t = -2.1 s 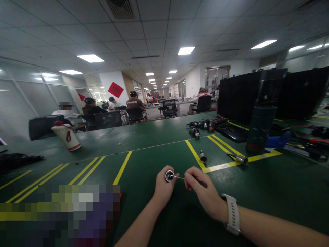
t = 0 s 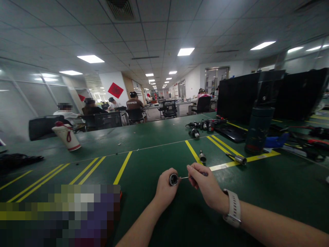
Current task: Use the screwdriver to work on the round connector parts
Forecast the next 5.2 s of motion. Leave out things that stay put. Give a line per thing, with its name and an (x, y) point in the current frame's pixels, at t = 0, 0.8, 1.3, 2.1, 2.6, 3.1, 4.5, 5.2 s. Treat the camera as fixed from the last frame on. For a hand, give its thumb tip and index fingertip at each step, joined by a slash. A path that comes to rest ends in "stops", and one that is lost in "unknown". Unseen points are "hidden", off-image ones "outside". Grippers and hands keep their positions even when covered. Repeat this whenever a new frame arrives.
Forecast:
purple-handled screwdriver: (194, 176) (193, 177) (192, 182) (193, 175) (193, 175) (192, 175) (194, 176) (195, 176)
left hand: (180, 179)/(178, 181) (182, 178)/(177, 179) (181, 180)/(180, 183) (182, 181)/(178, 183) (183, 181)/(179, 182) (184, 182)/(180, 183) (183, 183)/(180, 181) (185, 189)/(182, 185)
right hand: (186, 166)/(190, 180) (186, 167)/(190, 182) (182, 176)/(190, 188) (187, 166)/(191, 178) stops

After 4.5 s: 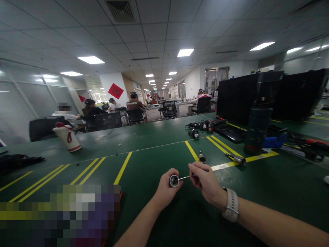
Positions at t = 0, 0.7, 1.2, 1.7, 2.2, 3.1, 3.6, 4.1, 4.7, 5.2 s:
purple-handled screwdriver: (193, 176) (194, 176) (194, 178) (192, 176) (193, 179) (193, 176) (193, 173) (194, 171) (186, 178) (225, 150)
round metal connector: (174, 180) (177, 184) (177, 185) (175, 182) (175, 183) (172, 180) (168, 177) (166, 177) (178, 187) (240, 157)
left hand: (182, 183)/(180, 181) (184, 189)/(182, 185) (182, 189)/(182, 185) (182, 185)/(179, 183) (181, 185)/(179, 183) (183, 182)/(178, 180) (181, 177)/(176, 177) (179, 176)/(175, 176) (191, 190)/(187, 173) (184, 181)/(179, 167)
right hand: (188, 164)/(192, 176) (187, 164)/(192, 176) (184, 169)/(192, 182) (187, 165)/(191, 176) (185, 168)/(191, 181) (187, 166)/(191, 177) (190, 163)/(193, 175) (192, 160)/(193, 172) (182, 186)/(181, 181) (222, 148)/(225, 145)

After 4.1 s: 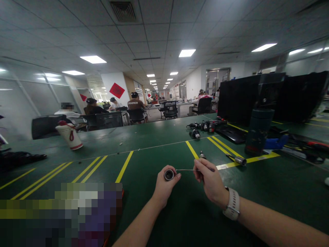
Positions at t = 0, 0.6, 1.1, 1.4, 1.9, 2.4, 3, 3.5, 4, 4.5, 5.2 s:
purple-handled screwdriver: (195, 170) (187, 177) (226, 150) (224, 155) (233, 152) (237, 161) (208, 215) (205, 238) (211, 245) (230, 236) (227, 237)
round metal connector: (169, 175) (181, 184) (240, 156) (231, 159) (219, 160) stops
round metal connector: (241, 161) (241, 161) (241, 161) (241, 161) hidden hidden (204, 234) outside outside outside outside
left hand: (180, 175)/(176, 175) (192, 189)/(188, 172) (185, 180)/(180, 167) (186, 183)/(182, 169) (188, 185)/(186, 171) (188, 185)/(187, 173) (201, 236)/(205, 212) unknown
right hand: (194, 160)/(195, 171) (183, 185)/(183, 180) (223, 148)/(226, 145) (220, 152)/(221, 148) (229, 150)/(228, 146) (237, 164)/(237, 163) (215, 241)/(200, 222) outside outside (215, 218)/(221, 246) (208, 222)/outside

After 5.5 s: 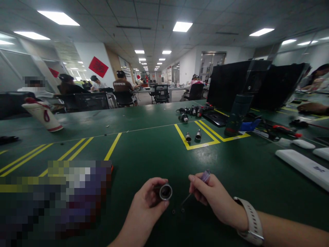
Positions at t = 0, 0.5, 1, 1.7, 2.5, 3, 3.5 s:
purple-handled screwdriver: (196, 187) (198, 190) (201, 194) (198, 190) (199, 189) (201, 221) (198, 204)
round metal connector: (165, 192) (169, 191) (165, 184) (170, 190) (178, 200) (170, 189) (164, 189)
left hand: (169, 201)/(168, 182) (162, 209)/(179, 201) (165, 192)/(166, 177) (172, 195)/(170, 180) (179, 208)/(178, 190) (171, 196)/(169, 180) (165, 192)/(163, 181)
right hand: (187, 175)/(190, 192) (187, 181)/(190, 198) (187, 189)/(193, 207) (186, 181)/(192, 199) (187, 180)/(192, 198) (187, 219)/(195, 232) (193, 205)/(189, 209)

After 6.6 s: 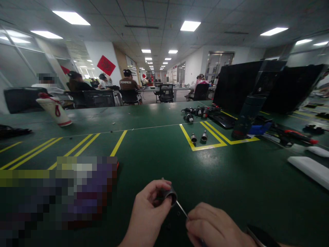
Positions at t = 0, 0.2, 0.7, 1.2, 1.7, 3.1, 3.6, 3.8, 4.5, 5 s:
purple-handled screwdriver: (191, 222) (191, 223) (190, 221) (191, 221) (202, 218) (194, 224) (197, 223) (203, 209) (205, 218) (193, 222)
right hand: (194, 230)/(187, 238) (195, 232)/(187, 238) (198, 240)/(193, 246) (196, 232)/(191, 240) (194, 216)/(190, 224) (196, 224)/(189, 234) (195, 223)/(191, 234) (193, 209)/(193, 219) (198, 217)/(192, 225) (196, 220)/(194, 241)

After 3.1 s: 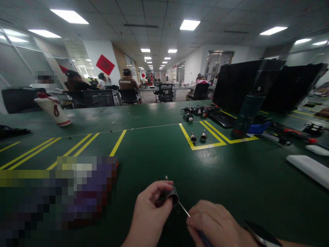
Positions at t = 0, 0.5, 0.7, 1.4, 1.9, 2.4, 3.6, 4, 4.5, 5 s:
purple-handled screwdriver: (194, 222) (197, 222) (203, 207) (205, 216) (192, 220) (194, 222) (189, 221) (206, 200) (200, 202) (197, 188)
round metal connector: (172, 196) (171, 194) (172, 195) (171, 193) (172, 195) (171, 195) (171, 194) (164, 186) (166, 186) (167, 185)
left hand: (173, 197)/(173, 192) (173, 195)/(173, 189) (172, 198)/(173, 189) (174, 196)/(172, 187) (175, 195)/(174, 190) (175, 195)/(173, 190) (174, 195)/(171, 191) (166, 185)/(166, 178) (165, 187)/(166, 177) (168, 188)/(166, 176)
right hand: (196, 222)/(188, 233) (195, 222)/(190, 233) (193, 208)/(193, 218) (198, 216)/(192, 224) (196, 219)/(193, 240) (194, 220)/(192, 238) (189, 222)/(191, 243) (194, 196)/(202, 214) (187, 200)/(197, 213) (193, 178)/(195, 191)

